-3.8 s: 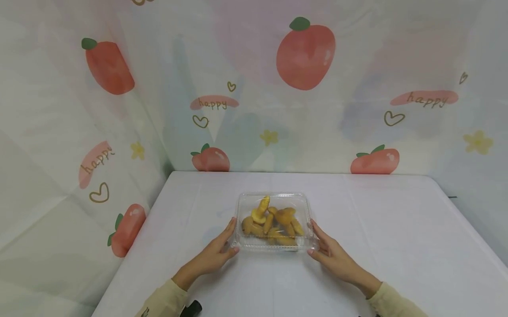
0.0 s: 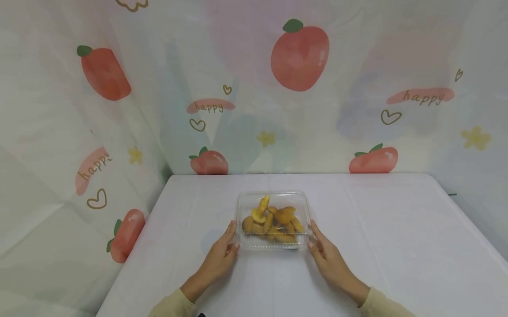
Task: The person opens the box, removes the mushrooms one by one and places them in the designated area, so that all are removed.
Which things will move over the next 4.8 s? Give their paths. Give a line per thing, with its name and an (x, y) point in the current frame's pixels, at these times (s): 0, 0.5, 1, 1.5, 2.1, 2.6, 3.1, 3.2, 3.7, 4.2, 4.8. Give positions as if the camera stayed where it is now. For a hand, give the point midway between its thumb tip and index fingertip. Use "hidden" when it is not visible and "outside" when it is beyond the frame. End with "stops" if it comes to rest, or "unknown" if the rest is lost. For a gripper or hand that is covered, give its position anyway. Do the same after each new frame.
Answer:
left hand: (246, 232) (246, 234) (244, 229) (244, 221) (241, 201) (240, 194) (246, 187) (246, 186) (246, 183) (247, 184) (250, 189)
right hand: (318, 230) (318, 231) (319, 228) (322, 221) (321, 206) (321, 196) (319, 187) (318, 185) (320, 179) (318, 179) (315, 185)

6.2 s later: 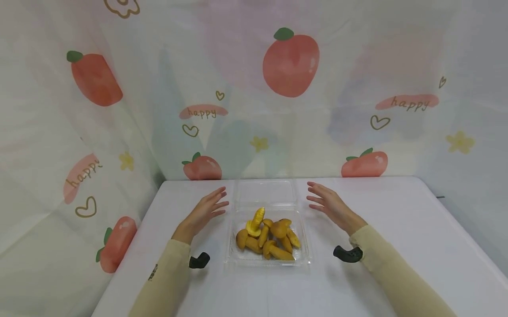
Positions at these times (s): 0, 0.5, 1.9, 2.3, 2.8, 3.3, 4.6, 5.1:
yellow-brown mushroom: (283, 233) (283, 233) (283, 233) (283, 233) (283, 233) (280, 234) (281, 232) (295, 215)
left hand: (233, 191) (230, 195) (242, 225) stops
right hand: (318, 184) (316, 189) (299, 210) (291, 218) (289, 224) (288, 227) (290, 227) (302, 206)

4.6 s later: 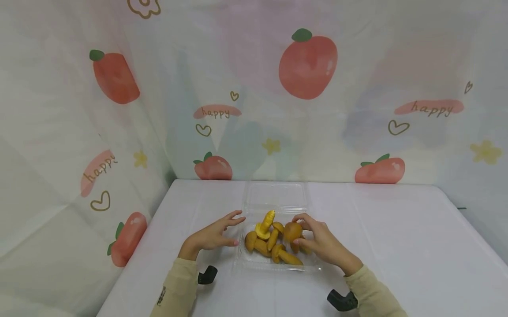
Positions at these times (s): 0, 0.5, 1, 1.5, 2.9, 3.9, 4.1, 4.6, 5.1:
yellow-brown mushroom: (293, 236) (308, 219) (312, 214) (320, 211) (331, 218) (325, 223) stops
right hand: (301, 231) (314, 210) (320, 206) (326, 207) (338, 213) (333, 219) stops

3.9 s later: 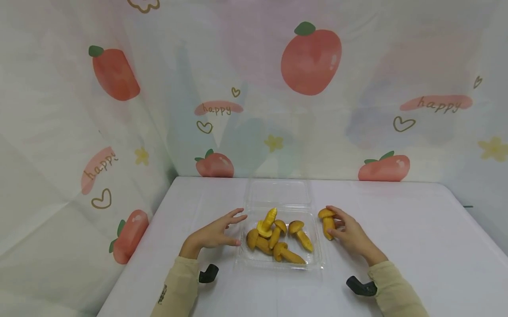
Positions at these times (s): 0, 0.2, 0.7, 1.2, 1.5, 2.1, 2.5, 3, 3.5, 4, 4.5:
right hand: (335, 218) (335, 218) (336, 217) (337, 217) (342, 214) (339, 210) (333, 211) (323, 214) (313, 221) (305, 226) (304, 231)

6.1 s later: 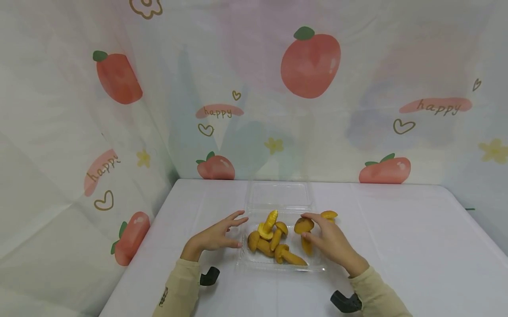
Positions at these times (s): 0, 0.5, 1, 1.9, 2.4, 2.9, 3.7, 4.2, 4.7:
yellow-brown mushroom: (306, 234) (310, 222) (319, 212) (324, 210) (333, 207) (336, 208) (346, 209) (350, 211) (352, 217)
right hand: (311, 224) (317, 215) (326, 206) (332, 202) (339, 201) (342, 201) (352, 201) (357, 203) (358, 210)

